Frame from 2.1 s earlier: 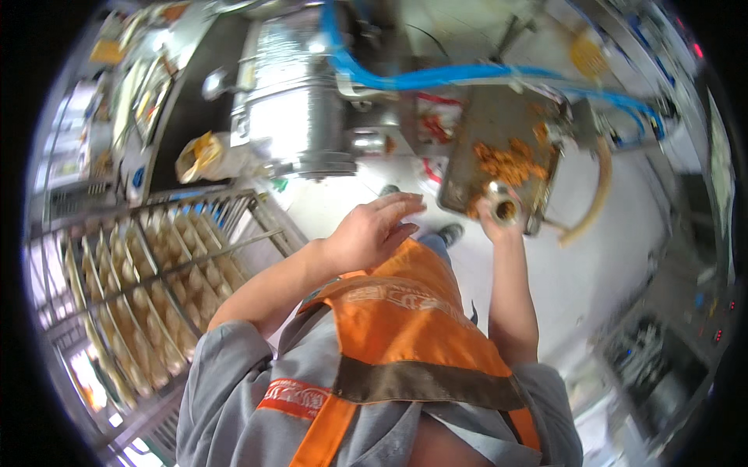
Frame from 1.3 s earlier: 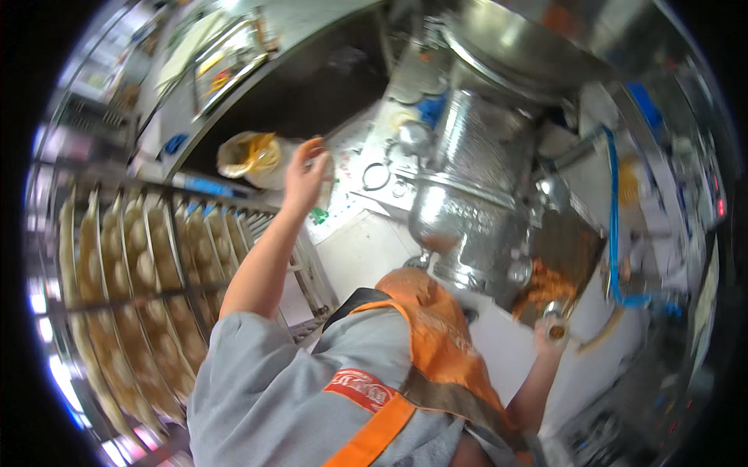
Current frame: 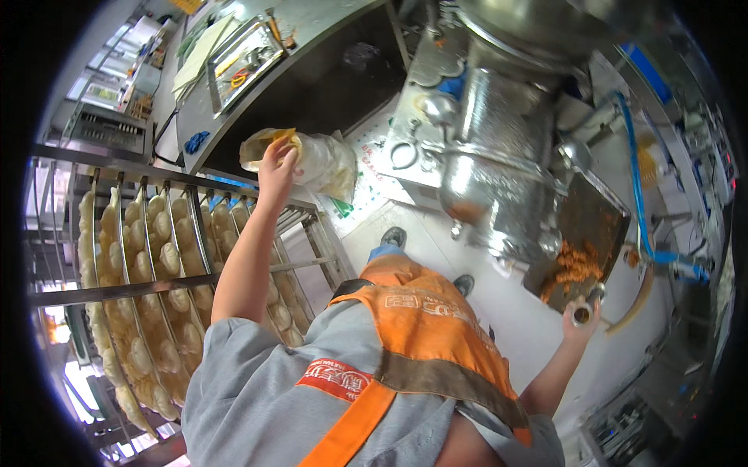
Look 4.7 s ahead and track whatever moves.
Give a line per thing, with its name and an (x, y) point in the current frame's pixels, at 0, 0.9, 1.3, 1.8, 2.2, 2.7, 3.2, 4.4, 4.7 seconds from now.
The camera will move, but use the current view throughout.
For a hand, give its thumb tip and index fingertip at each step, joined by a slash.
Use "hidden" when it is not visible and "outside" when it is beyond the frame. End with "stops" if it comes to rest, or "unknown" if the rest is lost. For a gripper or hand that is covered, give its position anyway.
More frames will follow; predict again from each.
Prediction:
short stainless steel pipe with flanged ends: (587, 306) (556, 345) (496, 392) (433, 340) (475, 334) (549, 336) (565, 299) (591, 299) (589, 302)
long wooden-handled metal spatula: (275, 29) (275, 29) (278, 27) (282, 26) outside (297, 69) (528, 259) (619, 340) (605, 351)
left hand: (294, 152)/(288, 139) (277, 25)/(271, 30) (288, 31)/(286, 31) (284, 13)/(283, 15) outside (201, 43)/(220, 31) (539, 288)/(555, 256) (619, 346)/(633, 343) (607, 348)/(625, 350)
right hand: (598, 300)/(592, 295) (579, 338)/(566, 327) (521, 383)/(527, 372) (453, 349)/(458, 332) (496, 339)/(494, 323) (563, 343)/(560, 334) (580, 306)/(582, 296) (603, 295)/(602, 292) (601, 297)/(600, 295)

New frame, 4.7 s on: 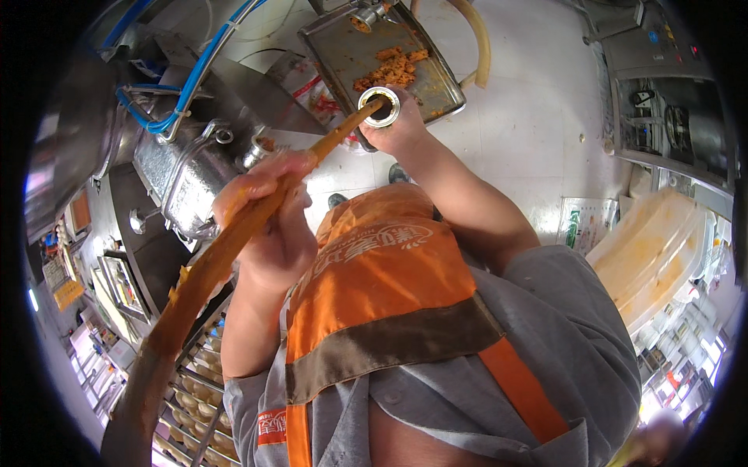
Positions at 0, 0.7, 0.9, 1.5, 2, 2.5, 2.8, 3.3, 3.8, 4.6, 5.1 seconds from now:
short stainless steel pipe with flanged ends: (379, 106) (351, 110) (338, 110) (335, 83) (393, 78) (388, 88) (415, 92) (447, 105) (434, 96) (142, 228) (139, 225)
long wooden-handled metal spatula: (240, 228) (284, 169) (273, 154) (313, 117) (295, 97) (315, 95) (227, 119) (149, 208) (117, 341) (103, 328) (117, 324)
left hand: (294, 184)/(269, 179) (311, 156)/(295, 149) (322, 132)/(312, 123) (306, 112)/(297, 103) (262, 117)/(233, 106) (339, 102)/(316, 87) (166, 181)/(149, 170) (121, 306)/(120, 278) (121, 323)/(118, 321) (102, 336)/(102, 329) (115, 323)/(116, 321)
right hand: (382, 87)/(377, 89) (367, 91)/(353, 91) (348, 90)/(336, 99) (360, 65)/(356, 69) (406, 61)/(397, 61) (408, 68)/(403, 69) (427, 73)/(417, 74) (444, 96)/(436, 100) (409, 138)/(402, 117) (130, 274)/(138, 245) (119, 276)/(124, 264)

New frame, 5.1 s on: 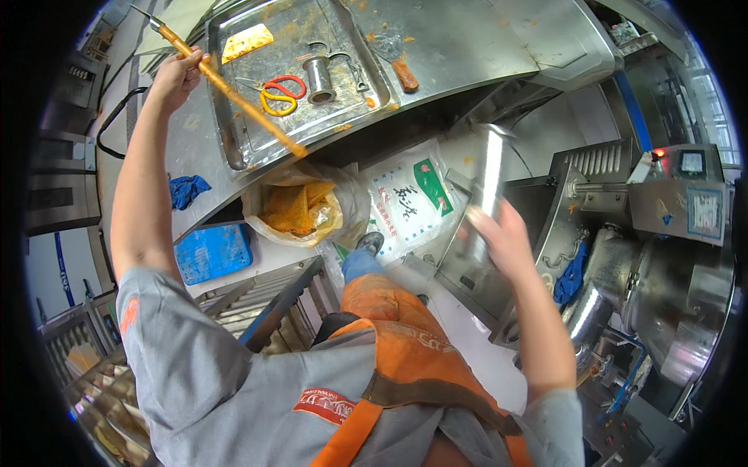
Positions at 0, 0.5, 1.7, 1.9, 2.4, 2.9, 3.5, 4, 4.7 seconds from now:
short stainless steel pipe with flanged ends: (485, 193) (294, 74) (286, 99) stops
long wooden-handled metal spatula: (216, 79) (218, 119) (251, 111) stops
left hand: (199, 50)/(202, 49) (209, 79)/(212, 81) (302, 57)/(297, 56) (298, 52)/(291, 50) (336, 52)/(329, 44) (382, 238)/(374, 219) (377, 302)/(370, 278) (365, 305)/(357, 280) (390, 303)/(385, 278)
right hand: (472, 212)/(472, 207) (272, 112)/(290, 104) (463, 378)/(458, 382) (452, 381)/(449, 383) (453, 391)/(450, 392) (546, 383)/(548, 376) (556, 376)/(558, 372) stops

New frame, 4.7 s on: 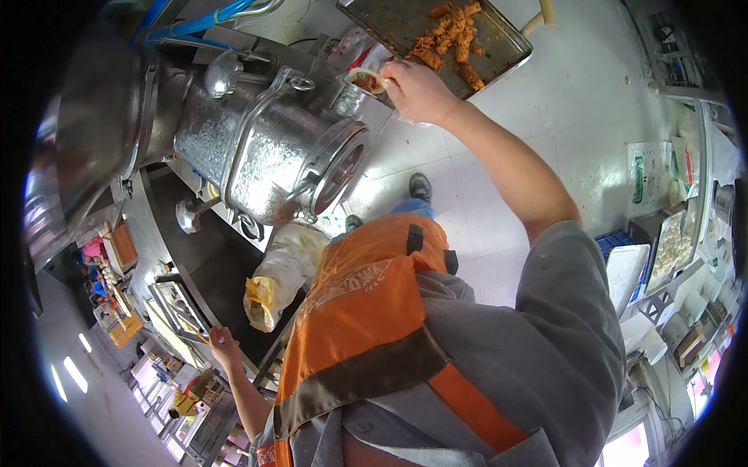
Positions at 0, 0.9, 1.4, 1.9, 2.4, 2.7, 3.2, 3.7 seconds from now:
white rubber gasket ring: (366, 81) (239, 280) (167, 297) (165, 302) (162, 307) (162, 307) hidden hidden
left hand: (224, 330)/(216, 326) (249, 306)/(219, 273) (175, 286)/(178, 282) (177, 295)/(173, 294) (209, 263)/(202, 251) (226, 261)/(216, 246) (285, 248)/(263, 224) (313, 170)/(292, 167)
right hand: (388, 83)/(383, 77) (287, 252)/(294, 244) (233, 272)/(221, 249) (241, 284)/(240, 266) (333, 274)/(342, 266) (384, 257)/(388, 250) (452, 217)/(451, 210) (457, 220)/(459, 214)

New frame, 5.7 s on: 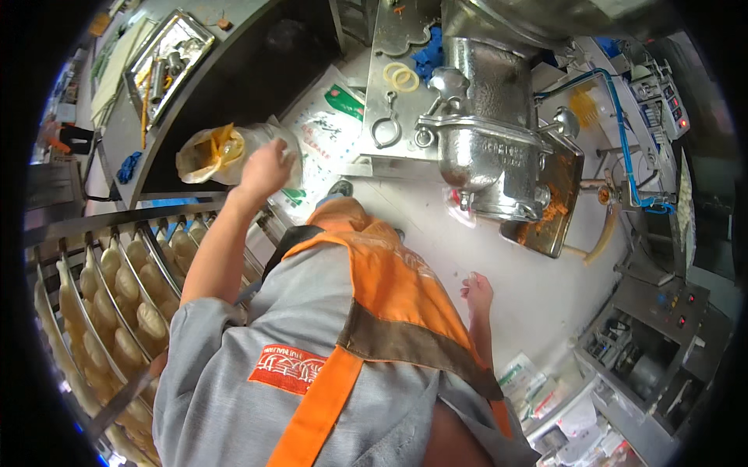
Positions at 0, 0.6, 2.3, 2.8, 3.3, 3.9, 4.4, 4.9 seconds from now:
left hand: (297, 154)/(286, 149) (282, 155)/(277, 157) (281, 146)/(283, 142) (509, 189)/(505, 170) (623, 286)/(628, 282) (639, 332)/(643, 329) (622, 352)/(628, 347) (543, 430)/(544, 428)
right hand: (472, 276)/(469, 275) (468, 294)/(468, 298) (427, 328)/(425, 329) (469, 347)/(466, 346) (487, 379)/(481, 379) (530, 386)/(527, 385) (566, 381)/(562, 386) (602, 334)/(600, 335)

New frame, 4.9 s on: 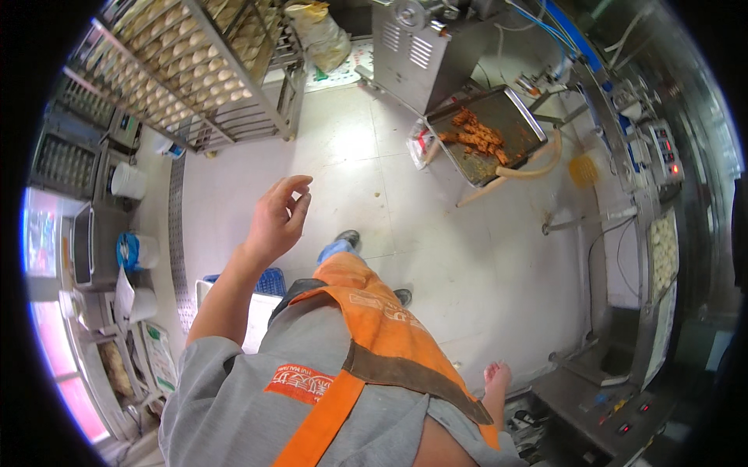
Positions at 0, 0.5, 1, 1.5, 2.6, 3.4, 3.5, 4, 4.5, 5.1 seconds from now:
steel open-end wrench: hidden hidden hidden hidden hidden hidden hidden (398, 33) (392, 3) outside
left hand: (305, 198)/(309, 182) (228, 170)/(228, 159) (252, 98)/(254, 90) (282, 16)/(281, 15) outside outside outside outside outside outside
right hand: (503, 363)/(500, 364) (419, 300)/(419, 303) (433, 253)/(431, 260) (334, 58)/(338, 60) (388, 19)/(395, 22) (400, 27)/(404, 26) (401, 28)/(404, 28) (391, 35)/(391, 38) (387, 5)/(382, 5) outside

